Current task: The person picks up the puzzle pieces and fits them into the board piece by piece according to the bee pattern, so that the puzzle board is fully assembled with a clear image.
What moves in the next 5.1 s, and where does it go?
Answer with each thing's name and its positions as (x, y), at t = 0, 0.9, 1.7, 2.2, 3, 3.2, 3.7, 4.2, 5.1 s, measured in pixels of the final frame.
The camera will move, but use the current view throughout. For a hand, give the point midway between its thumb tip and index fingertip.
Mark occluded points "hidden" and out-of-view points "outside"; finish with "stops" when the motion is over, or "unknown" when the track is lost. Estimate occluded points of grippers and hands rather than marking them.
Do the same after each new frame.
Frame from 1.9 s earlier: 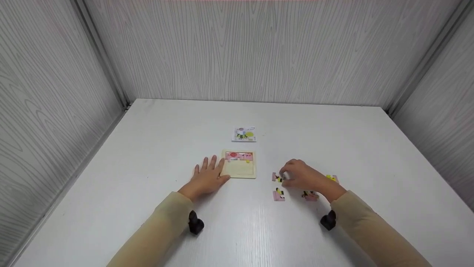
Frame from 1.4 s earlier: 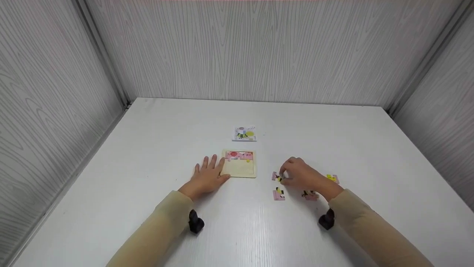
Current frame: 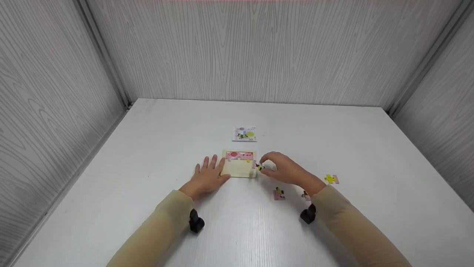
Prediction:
pink puzzle piece with bee tail and white wing: (258, 167) (241, 162) (231, 161) stops
right hand: (257, 164) (241, 161) (232, 158) (230, 159) stops

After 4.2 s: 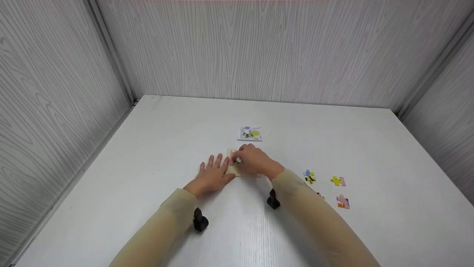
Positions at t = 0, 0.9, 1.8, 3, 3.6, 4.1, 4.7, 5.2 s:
right hand: (232, 161) (233, 159) (232, 159) (233, 160) (231, 161) (237, 157) (252, 156) (272, 159)

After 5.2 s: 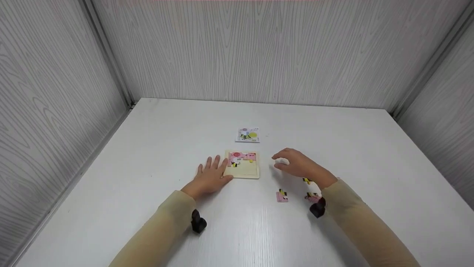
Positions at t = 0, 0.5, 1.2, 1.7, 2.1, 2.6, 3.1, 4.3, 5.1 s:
puzzle piece with blue wing and bee stripes: (307, 180) (307, 180) (307, 180) (307, 177) (307, 177) (302, 174) (293, 170) (255, 163) (244, 162)
right hand: (270, 159) (290, 161) (307, 169) (307, 175) (307, 175) (303, 170) (293, 167) (257, 161) (245, 161)

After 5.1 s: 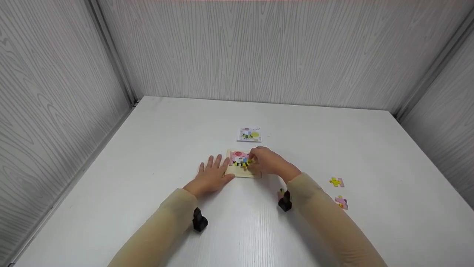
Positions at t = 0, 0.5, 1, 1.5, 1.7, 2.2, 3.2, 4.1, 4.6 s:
right hand: (246, 161) (243, 161) (242, 159) (242, 160) (240, 159) (240, 160) (243, 158) (268, 162) (288, 165)

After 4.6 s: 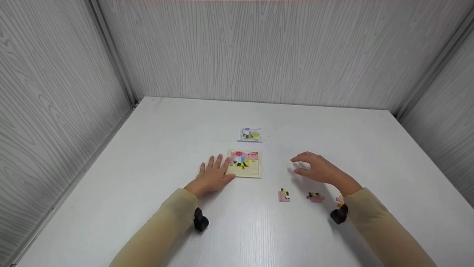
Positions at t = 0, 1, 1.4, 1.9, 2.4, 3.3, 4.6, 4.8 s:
yellow puzzle piece with pink edge: (337, 181) (337, 181) (337, 181) (337, 181) (337, 181) (320, 173) (280, 167) (276, 167)
right hand: (289, 163) (328, 173) (334, 178) (336, 180) (338, 181) (320, 172) (280, 167) (275, 167)

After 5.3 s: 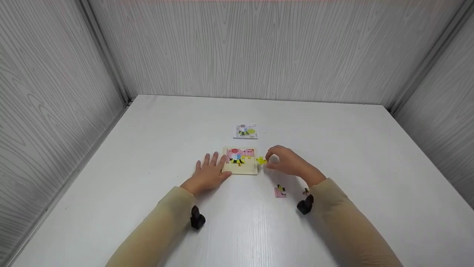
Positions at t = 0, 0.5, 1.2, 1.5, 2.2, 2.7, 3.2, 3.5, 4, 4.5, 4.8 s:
yellow puzzle piece with pink edge: (262, 161) (256, 160) (248, 159) stops
right hand: (263, 160) (257, 159) (248, 159) (248, 158) (248, 157) (244, 159) (245, 158) (245, 157) (262, 162) (275, 170) (281, 181)

